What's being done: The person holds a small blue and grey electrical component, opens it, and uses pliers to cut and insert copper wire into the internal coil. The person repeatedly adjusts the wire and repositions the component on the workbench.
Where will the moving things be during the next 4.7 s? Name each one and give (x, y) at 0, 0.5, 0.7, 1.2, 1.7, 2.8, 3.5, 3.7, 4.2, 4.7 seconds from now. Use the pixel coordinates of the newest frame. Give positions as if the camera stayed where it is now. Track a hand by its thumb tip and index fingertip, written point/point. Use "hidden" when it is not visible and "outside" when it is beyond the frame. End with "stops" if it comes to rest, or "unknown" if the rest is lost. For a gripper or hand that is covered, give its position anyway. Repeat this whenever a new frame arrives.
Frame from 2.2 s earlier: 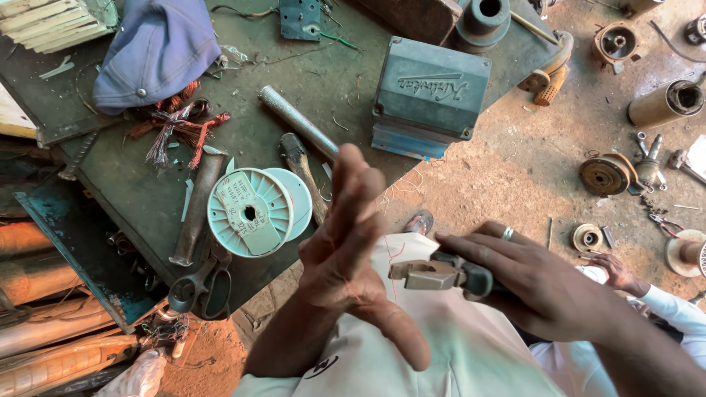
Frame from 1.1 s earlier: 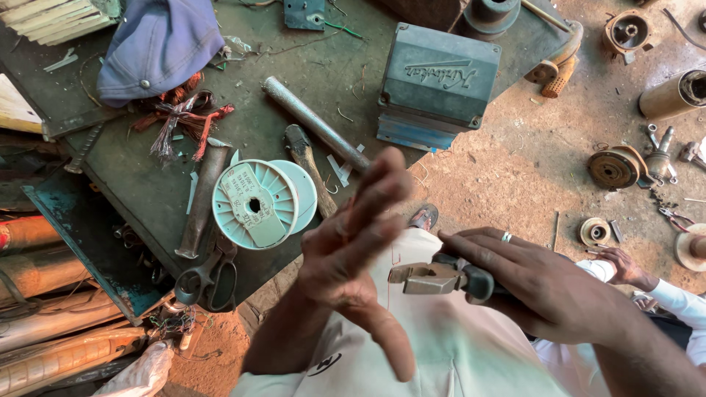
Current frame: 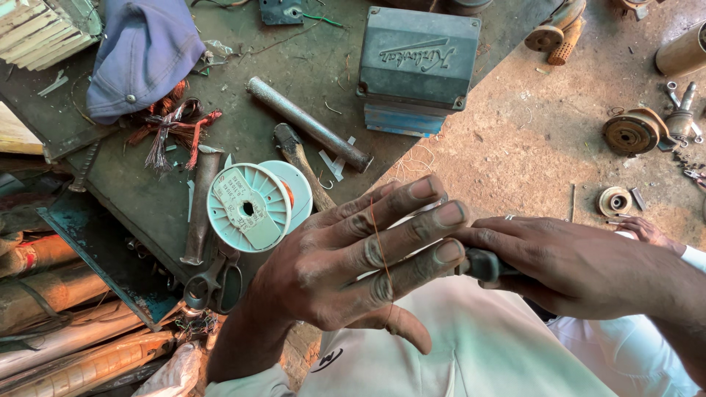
green-handled pliers: (480, 265) (478, 262) (476, 264) (478, 260) (471, 256) (474, 247) (469, 234) (467, 242) (389, 185) (282, 121)
thin copper wire loop: (382, 251) (364, 254) (369, 257) (405, 231) (407, 227) (378, 256) (328, 252) (308, 275) (234, 322) (198, 343)
left hand: (427, 345)/(454, 248) (415, 351)/(426, 237) (417, 349)/(430, 245) (418, 319)/(454, 223) (407, 315)/(447, 218) (404, 363)/(430, 239) (384, 388)/(391, 239) (360, 388)/(358, 232) (300, 375)/(243, 245) (252, 390)/(190, 255)
right hand: (500, 292)/(456, 223) (500, 288)/(453, 212) (499, 289)/(453, 218) (505, 289)/(462, 217) (502, 281)/(463, 213) (498, 281)/(450, 198) (486, 268)/(447, 190) (479, 273)/(443, 200) (396, 218)/(386, 164) (295, 179)/(283, 144)

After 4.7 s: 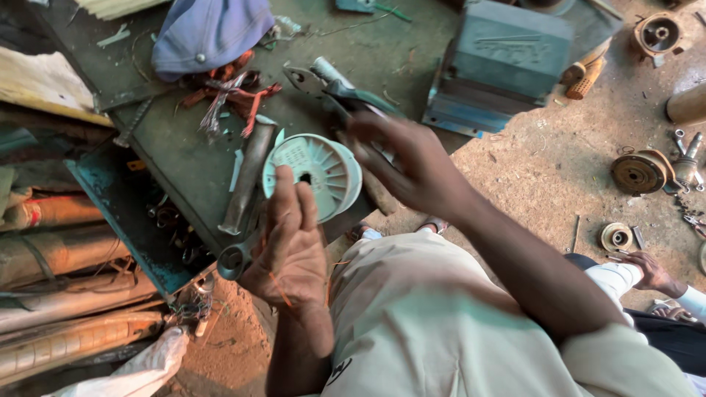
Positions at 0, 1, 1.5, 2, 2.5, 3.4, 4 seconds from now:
blue and grey electric motor housing: (502, 64) (462, 70) (473, 67) (484, 64) (496, 60) stops
thin copper wire loop: (284, 296) hidden hidden hidden (618, 234) (520, 212) (492, 210)
left hand: (328, 351)/(285, 207) (419, 146)/(437, 136) unknown
right hand: (362, 157)/(355, 122) (496, 233)/(515, 176) unknown

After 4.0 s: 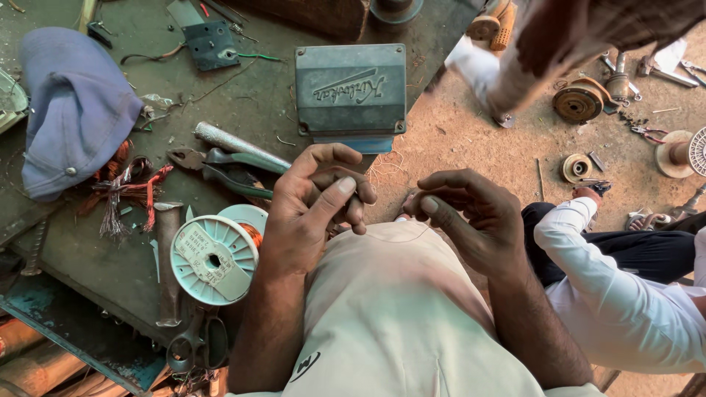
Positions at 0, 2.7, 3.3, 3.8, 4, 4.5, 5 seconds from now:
blue and grey electric motor housing: (351, 94) hidden (360, 81) (397, 66) (374, 89) (362, 98) (343, 123)
thin copper wire loop: (395, 238) hidden hidden (368, 150) (387, 120) (380, 120) (386, 123)
left hand: (348, 181)/(354, 158) outside (350, 68)/(347, 54) (342, 61)/(336, 59) (325, 67)/(307, 86) (317, 72)/(289, 107) (274, 89)/(259, 112)
right hand: (425, 206)/(423, 186) (460, 119)/(453, 104) (431, 164)/(436, 149) (409, 161)/(414, 142) (403, 156)/(406, 135) (385, 149)/(393, 128) (389, 153)/(396, 134)

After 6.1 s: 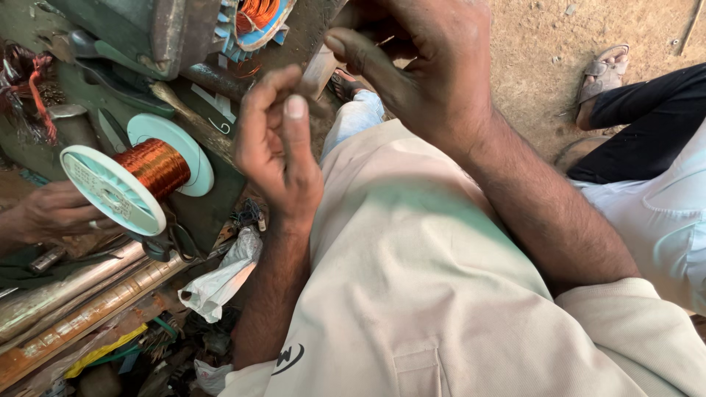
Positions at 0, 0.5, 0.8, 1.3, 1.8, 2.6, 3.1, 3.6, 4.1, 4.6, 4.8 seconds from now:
blue and grey electric motor housing: (176, 24) (176, 24) (176, 24) (176, 24) (176, 24) (176, 24) outside outside outside (249, 7) (247, 3)
left hand: (295, 103)/(291, 69) (317, 95)/(288, 43) (317, 92)/(286, 38) (321, 67)/(288, 7) (320, 63)/(308, 28) (287, 87)/(261, 72) (316, 64)/(295, 35) (318, 30)/outside (305, 9)/outside outside outside
right hand: (340, 40)/(352, 24) (336, 32)/(342, 0) (333, 37)/outside (326, 19)/outside (324, 6)/outside outside outside outside outside outside outside

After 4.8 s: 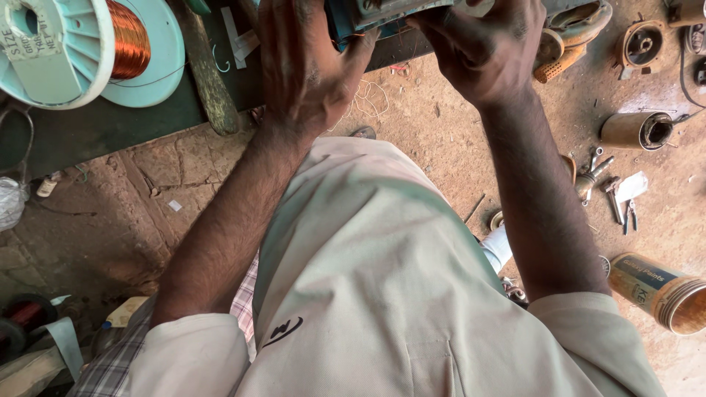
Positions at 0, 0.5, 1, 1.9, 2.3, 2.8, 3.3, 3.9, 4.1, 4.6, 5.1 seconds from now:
blue and grey electric motor housing: (388, 11) (398, 6) (404, 5) outside outside outside outside outside outside outside outside
left hand: (368, 36)/outside (373, 38)/(379, 20) (380, 29)/(377, 17) (372, 29)/outside (375, 21)/outside (379, 24)/outside (375, 22)/(380, 4) (370, 36)/(373, 16) (367, 39)/(366, 26) (353, 58)/(357, 42) (376, 26)/outside
right hand: (417, 27)/(424, 8) (419, 19)/(423, 2) (417, 13)/(428, 1) (423, 31)/(417, 22) (411, 26)/(401, 12) (405, 26)/(399, 15) (428, 28)/(443, 12) (426, 9)/outside outside (445, 22)/(454, 18) (430, 16)/outside

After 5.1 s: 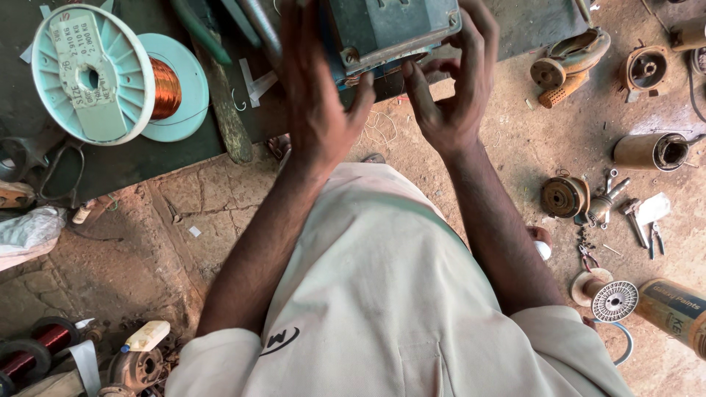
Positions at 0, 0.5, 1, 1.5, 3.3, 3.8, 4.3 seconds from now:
blue and grey electric motor housing: (388, 28) (395, 31) (400, 36) (400, 35) (395, 36) (380, 65) (355, 61)
left hand: (369, 68)/(309, 19) (368, 67)/(320, 12) (372, 66)/(322, 6) (369, 69)/(322, 18) unknown
right hand: (413, 59)/(449, 14) (408, 54)/(444, 6) (393, 31)/(428, 4) (413, 48)/(432, 21) (461, 111)/(481, 53) (387, 100)/(397, 78) (377, 86)/(381, 71)

